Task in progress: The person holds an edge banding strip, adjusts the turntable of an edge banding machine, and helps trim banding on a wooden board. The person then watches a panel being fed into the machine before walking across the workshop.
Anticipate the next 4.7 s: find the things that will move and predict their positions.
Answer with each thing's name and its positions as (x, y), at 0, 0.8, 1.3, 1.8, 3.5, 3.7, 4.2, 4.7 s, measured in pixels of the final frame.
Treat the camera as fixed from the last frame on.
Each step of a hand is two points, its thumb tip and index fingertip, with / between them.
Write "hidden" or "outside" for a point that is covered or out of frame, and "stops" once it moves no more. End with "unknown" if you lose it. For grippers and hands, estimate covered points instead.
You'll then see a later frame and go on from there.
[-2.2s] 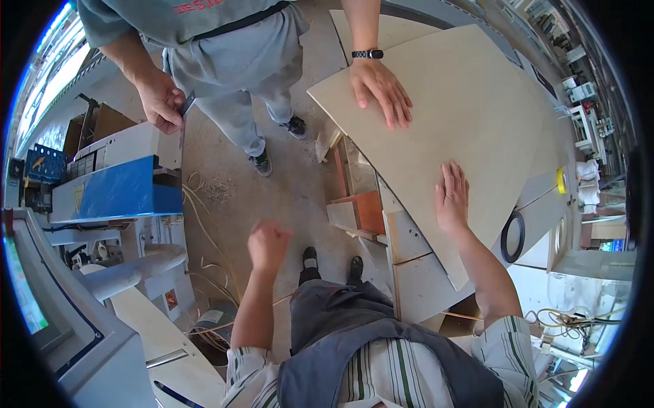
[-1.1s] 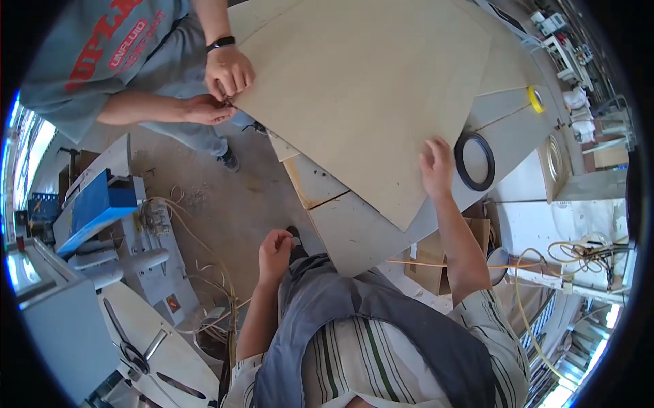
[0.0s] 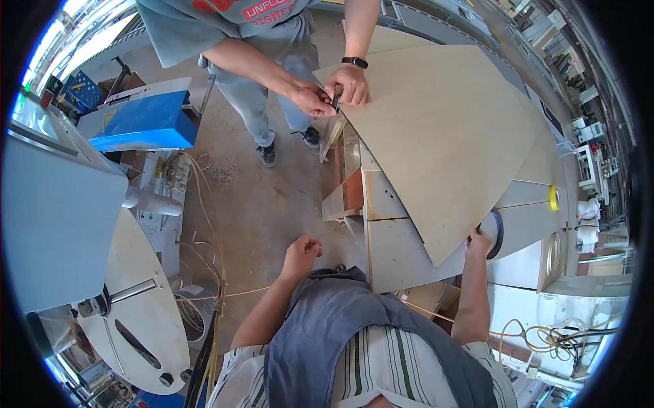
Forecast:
large light wooden board: (434, 138) (434, 149) (428, 146) (423, 144) hidden (421, 137) (418, 135) (416, 133)
left hand: (314, 249)/(318, 247) (323, 247)/(326, 246) (328, 248)/(332, 247) (318, 253)/(321, 252) (326, 236)/(329, 236) (326, 230)/(330, 230) (319, 166)/(318, 152) (324, 117)/(323, 112)
right hand: (472, 226)/(478, 228) (455, 251)/(460, 252) (461, 228)/(467, 226) (404, 181)/(410, 161) unknown

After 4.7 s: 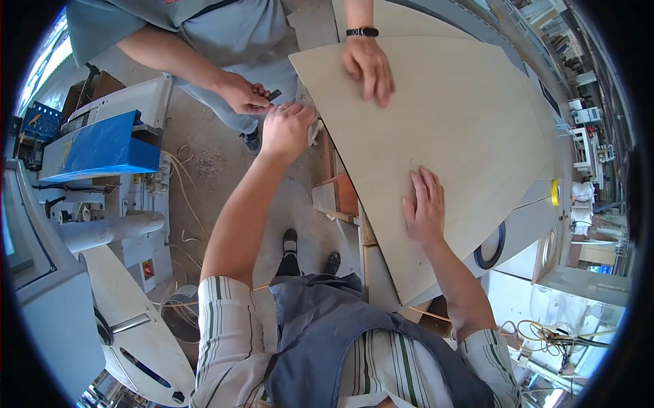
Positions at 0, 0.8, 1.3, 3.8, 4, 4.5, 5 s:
large light wooden board: (424, 143) (417, 140) (433, 151) (442, 157) (443, 158) (443, 157) (440, 153)
short edge banding scrap: (314, 122) (239, 262) hidden hidden hidden hidden hidden
left hand: (308, 122)/(307, 116) (227, 276)/(226, 272) (280, 282)/(278, 278) (302, 292)/(302, 291) (303, 289)/(304, 287) (310, 261)/(308, 262) (313, 211)/(313, 205)

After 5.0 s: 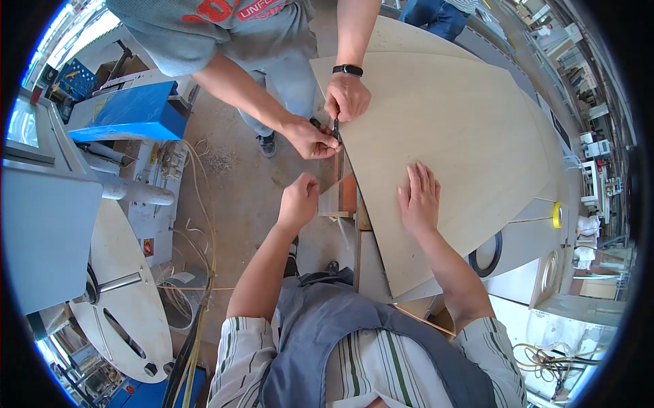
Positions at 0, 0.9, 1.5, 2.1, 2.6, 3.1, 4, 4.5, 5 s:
left hand: (315, 191)/(315, 186) (327, 139)/(327, 121) (331, 143)/(331, 129) (330, 153)/(330, 148) (264, 229)/(262, 225) (299, 234)/(297, 232) (305, 233)/(307, 230) (308, 228)/(308, 229) (314, 212)/(315, 208)

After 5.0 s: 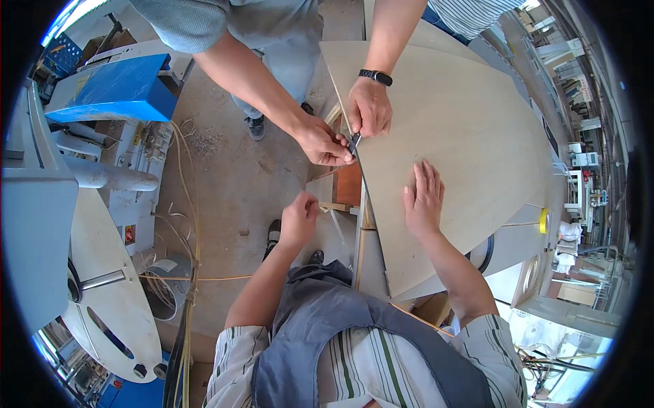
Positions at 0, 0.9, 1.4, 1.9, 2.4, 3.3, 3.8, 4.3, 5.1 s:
large light wooden board: hidden (442, 149) (445, 152) (439, 133) (436, 128) (435, 127) (436, 129) stops
short edge banding scrap: (325, 175) (348, 165) (247, 238) hidden hidden hidden hidden hidden hidden
left hand: (314, 207)/(315, 203) (342, 162)/(344, 158) (245, 246)/(248, 243) (281, 254)/(279, 251) (294, 244)/(292, 243) (295, 242)/(296, 241) (296, 242)/(298, 241) (297, 242)/(298, 241) (304, 231)/(306, 230)

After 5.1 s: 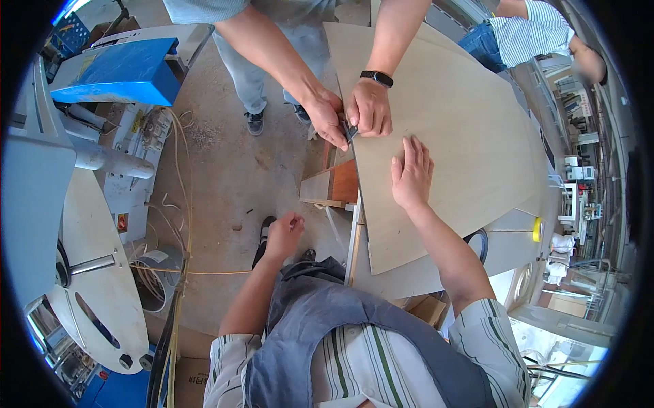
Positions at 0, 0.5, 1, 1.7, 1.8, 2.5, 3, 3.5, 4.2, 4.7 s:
large light wooden board: (437, 133) (438, 135) (436, 135) (435, 136) (434, 135) (424, 112) stops
short edge banding scrap: hidden (337, 166) (344, 145) (226, 200) (238, 222) (238, 224) (238, 224) (238, 224) (238, 224) hidden
left hand: (299, 224)/(301, 224) (317, 167)/(321, 154) (337, 135)/(341, 128) (208, 219)/(212, 213) (222, 234)/(224, 225) (265, 244)/(263, 242) (271, 239)/(270, 237) (280, 236)/(281, 232) (291, 222)/(291, 217) (309, 152)/(312, 143)

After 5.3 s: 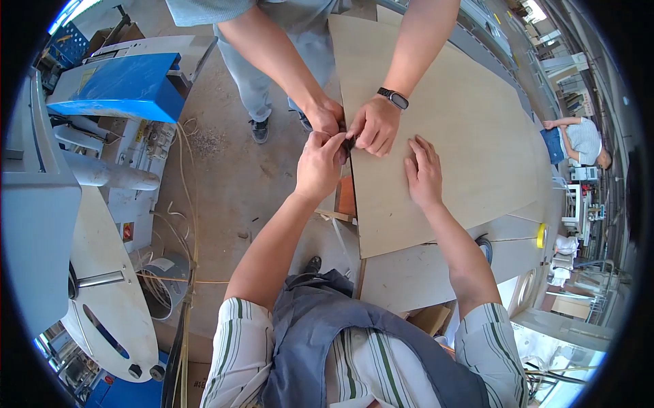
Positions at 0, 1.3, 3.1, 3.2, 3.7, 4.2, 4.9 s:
left hand: (337, 154)/(342, 141) (262, 252)/(260, 254) (292, 243)/(290, 240) (293, 243)/(292, 241) (296, 242)/(293, 241) (297, 241)/(294, 240) (300, 233)/(299, 230)

